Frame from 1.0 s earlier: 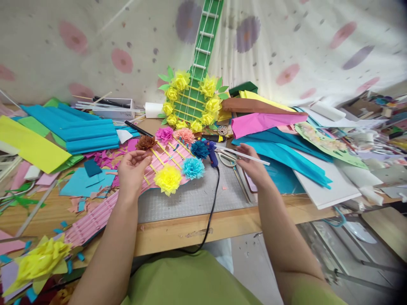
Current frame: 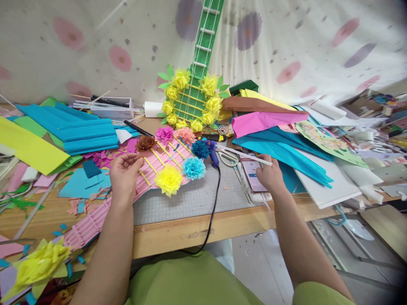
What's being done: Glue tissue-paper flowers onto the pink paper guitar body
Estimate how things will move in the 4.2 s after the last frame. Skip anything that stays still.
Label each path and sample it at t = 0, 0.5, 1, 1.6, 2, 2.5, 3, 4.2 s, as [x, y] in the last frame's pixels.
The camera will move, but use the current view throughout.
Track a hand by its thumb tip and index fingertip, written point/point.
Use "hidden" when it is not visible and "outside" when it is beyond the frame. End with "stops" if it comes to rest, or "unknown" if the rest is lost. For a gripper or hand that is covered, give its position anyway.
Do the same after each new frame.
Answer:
left hand: [144, 158]/[136, 156] [142, 159]/[133, 156] [140, 159]/[131, 157] [139, 159]/[130, 156] [140, 158]/[131, 156] [139, 158]/[129, 156] [140, 160]/[130, 157] [127, 162]/[115, 160]
right hand: [259, 169]/[255, 159] [254, 167]/[248, 155] [253, 166]/[245, 155] [262, 167]/[253, 158] [270, 173]/[259, 170] [271, 172]/[260, 169] [259, 180]/[261, 168] [252, 184]/[257, 164]

